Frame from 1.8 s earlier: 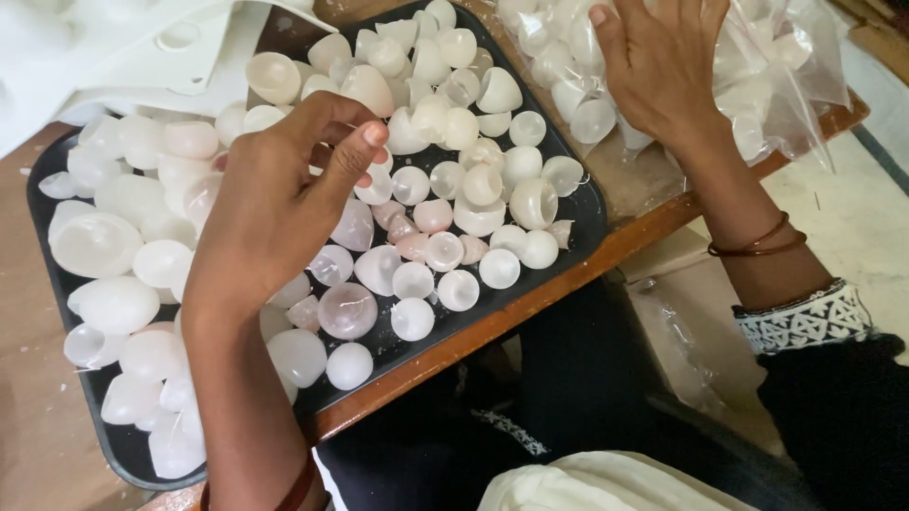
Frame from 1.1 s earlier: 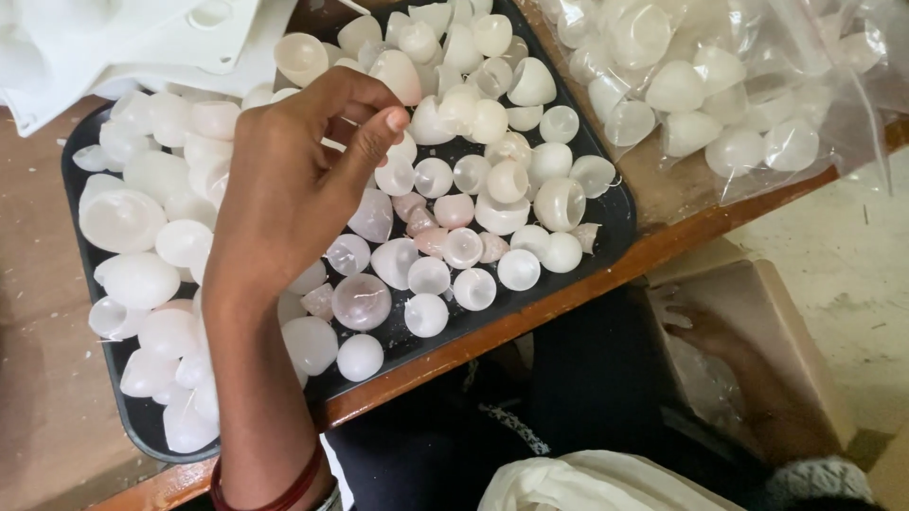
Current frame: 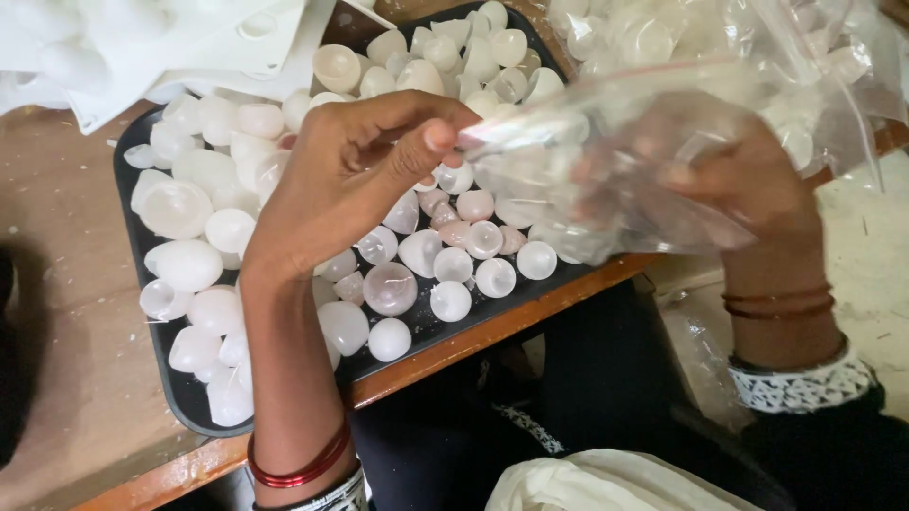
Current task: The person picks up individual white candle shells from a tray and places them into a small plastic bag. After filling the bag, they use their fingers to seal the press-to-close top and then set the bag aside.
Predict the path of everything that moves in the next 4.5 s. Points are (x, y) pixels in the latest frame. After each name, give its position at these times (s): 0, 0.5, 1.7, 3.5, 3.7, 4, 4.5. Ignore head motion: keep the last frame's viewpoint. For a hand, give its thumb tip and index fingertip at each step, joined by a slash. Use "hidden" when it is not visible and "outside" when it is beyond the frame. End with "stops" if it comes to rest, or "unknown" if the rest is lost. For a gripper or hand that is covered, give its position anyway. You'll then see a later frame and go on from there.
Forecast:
small clear zip bag with red seal line: (604, 163) (494, 147) (469, 170) hidden (170, 244) (295, 220) (306, 247)
white candle shell: hidden hidden hidden hidden (420, 181) (513, 81) (345, 324)
left hand: (456, 138)/(475, 132) (422, 116)/(412, 119) (454, 257)/(469, 190) unknown
right hand: (621, 172)/(577, 156) (624, 57)/(625, 26) (500, 218)/(486, 171) (437, 221)/(382, 216) (429, 221)/(388, 202) (465, 165)/(439, 95) unknown

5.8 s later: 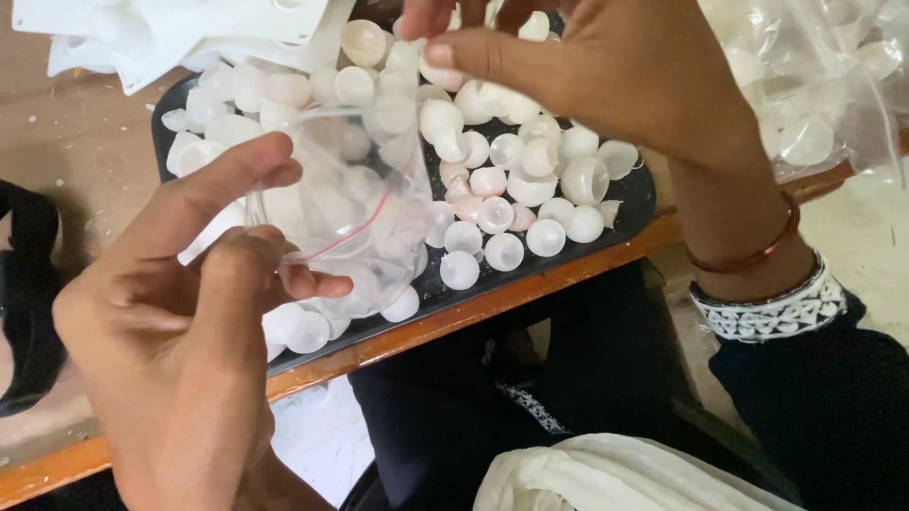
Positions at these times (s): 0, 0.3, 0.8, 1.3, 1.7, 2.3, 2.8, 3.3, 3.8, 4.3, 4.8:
small clear zip bag with red seal line: (341, 206) (314, 217) (315, 220) (304, 226) (295, 228) (343, 201) (407, 185) (458, 164) (454, 159) (443, 155) (450, 165)
white candle shell: hidden hidden hidden hidden hidden hidden hidden (518, 204) (508, 203) (492, 190) (492, 191)
pale pink candle shell: hidden (354, 289) (349, 290) (339, 293) (331, 289) (350, 260) (415, 240) (466, 225) (452, 249) (443, 241) (442, 243)
white candle shell: hidden hidden (415, 44) (381, 243) (370, 242) (389, 228) (453, 205) (505, 187) (470, 176) (455, 164) (455, 168)
white candle shell: hidden hidden hidden (394, 129) (429, 100) (500, 40) (431, 224) (450, 165) (417, 196) (410, 184) (414, 189)
left hand: (250, 236)/(275, 149) (210, 263)/(222, 168) (216, 260)/(221, 169) (201, 294)/(203, 198) (191, 292)/(195, 199) (252, 255)/(261, 159) (304, 204)/(335, 108) (342, 91)/(326, 92) (439, 68)/(434, 44) (438, 89)/(433, 61) (444, 95)/(436, 73)
right hand: (439, 94)/(423, 60) (426, 145)/(387, 151) (426, 97)/(406, 45) (380, 98)/(367, 74) (371, 200)/(359, 165) (513, 132)/(506, 42) (527, 180)/(492, 114) (509, 87)/(503, 56) (479, 64)/(477, 52) (485, 82)/(486, 70) (474, 85)/(483, 74)

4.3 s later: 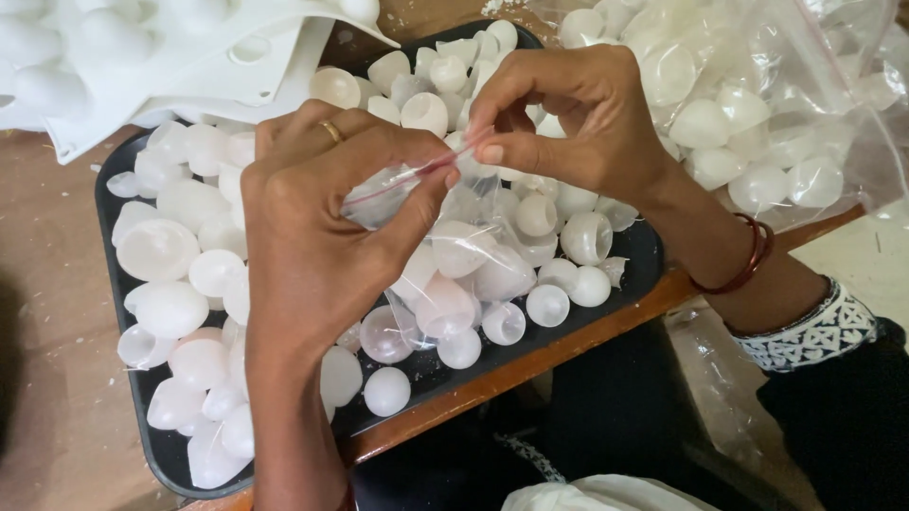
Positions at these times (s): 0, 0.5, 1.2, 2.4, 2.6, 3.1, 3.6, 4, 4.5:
small clear zip bag with red seal line: (447, 238) (455, 249) (457, 248) (450, 247) (452, 249) (455, 241) (451, 229) (452, 219) (470, 239)
white candle shell: (503, 274) (503, 276) (505, 278) (501, 285) (503, 283) (507, 288) (508, 284) (518, 277) (521, 282)
white candle shell: (460, 247) (461, 252) (464, 255) (461, 260) (461, 258) (471, 263) (474, 260) stops
white candle shell: (412, 270) (416, 274) hidden (415, 281) (417, 278) (422, 280) (418, 271) (427, 261) (433, 260)
left hand: (442, 177)/(437, 152) (448, 181)/(440, 162) (443, 181)/(437, 177) (447, 186)/(437, 173) (450, 188)/(445, 177) (449, 187)/(436, 178) (431, 189)/(408, 171) (427, 186)/(390, 162) (436, 190)/(417, 179)
right hand: (485, 154)/(487, 142) (475, 159)/(485, 149) (491, 159)/(492, 150) (499, 146)/(511, 134) (495, 149)/(508, 140) (526, 135)/(532, 123) (537, 116)/(542, 105) (561, 96)/(563, 86) (483, 171)/(494, 131)

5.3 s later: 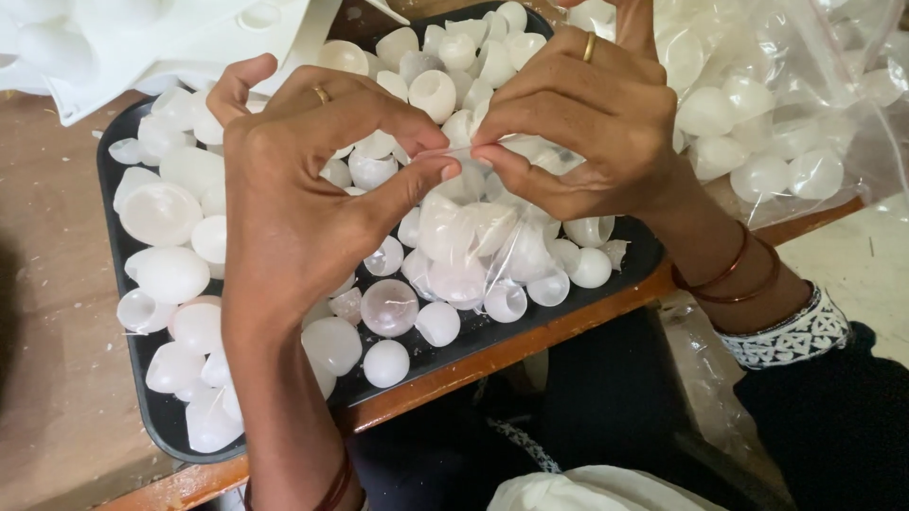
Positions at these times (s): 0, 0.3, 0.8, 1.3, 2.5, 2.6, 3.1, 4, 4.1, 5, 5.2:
small clear zip bag with red seal line: (476, 224) (480, 227) (482, 226) (482, 224) (478, 228) (478, 221) (474, 228) (469, 222) (468, 222) (455, 198) (452, 192)
white candle shell: (528, 255) (529, 258) (529, 258) (529, 259) (527, 262) (527, 261) (525, 262) (522, 260) (520, 260) (505, 251) (503, 246)
white candle shell: (487, 229) (488, 230) (490, 230) (490, 231) (489, 232) (488, 233) (484, 235) (483, 235) (482, 235) (471, 224) (468, 220)
white candle shell: (443, 229) (446, 230) (448, 230) (448, 231) (448, 235) (448, 235) (443, 239) (441, 240) (439, 240) (428, 229) (425, 223)
left hand: (455, 168)/(434, 156) (450, 166)/(430, 156) (449, 167)/(437, 147) (466, 159)/(441, 146) (456, 165)/(444, 153) (440, 160)/(431, 147) (459, 173)/(444, 153) (438, 169)/(428, 156) (443, 170)/(430, 158) (414, 146)/(389, 150) (420, 139)/(392, 138)
right hand: (495, 142)/(500, 136) (496, 140)/(501, 138) (495, 140)/(502, 137) (494, 137)/(501, 133) (491, 148)/(484, 142) (497, 143)/(491, 131) (499, 138)/(502, 139) (508, 135)/(511, 127) (488, 155)/(500, 129) (526, 92)/(549, 83) (524, 82)/(555, 77)

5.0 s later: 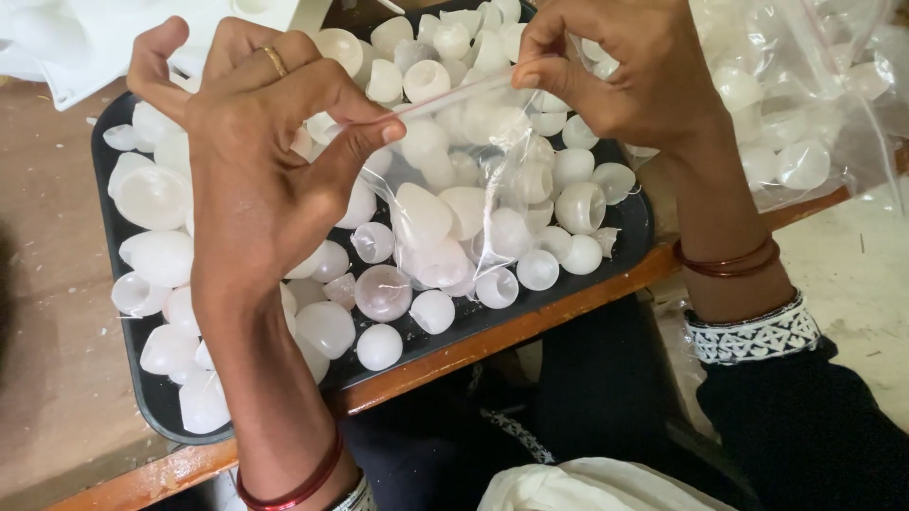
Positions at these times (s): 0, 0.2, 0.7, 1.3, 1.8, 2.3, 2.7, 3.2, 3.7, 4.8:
small clear zip bag with red seal line: (447, 185) (445, 179) (449, 186) (453, 197) (455, 185) (471, 210) (467, 213) (467, 215) (465, 218) (468, 210)
left hand: (406, 131)/(381, 134) (411, 124)/(383, 122) (420, 146)/(391, 126) (418, 145)/(389, 132) (401, 135)/(373, 116) (442, 155)/(417, 146) (438, 160)/(412, 155) (451, 160)/(428, 152) (444, 163)/(434, 151) (458, 166)/(441, 140)
right hand: (519, 79)/(542, 71) (517, 69)/(548, 65) (513, 82)/(524, 80) (503, 107)/(520, 91) (518, 89)/(529, 85) (468, 154)/(486, 123) (472, 148)/(485, 136) (468, 152)/(481, 141) (468, 147)/(480, 141) (495, 125)/(495, 127)

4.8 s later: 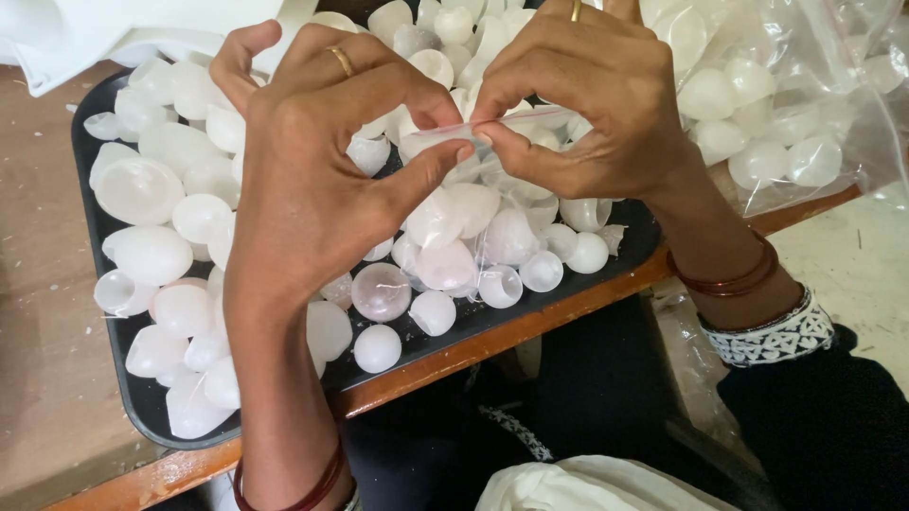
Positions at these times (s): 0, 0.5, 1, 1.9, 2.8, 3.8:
left hand: (465, 159)/(448, 132) (447, 150)/(445, 139) (453, 158)/(439, 125) (449, 148)/(451, 146) (455, 144)/(454, 143) (463, 148)/(451, 144)
right hand: (501, 116)/(502, 119) (492, 119)/(492, 119) (504, 108)/(516, 112) (490, 124)/(502, 126) (507, 120)/(518, 114) (522, 117)/(539, 107)

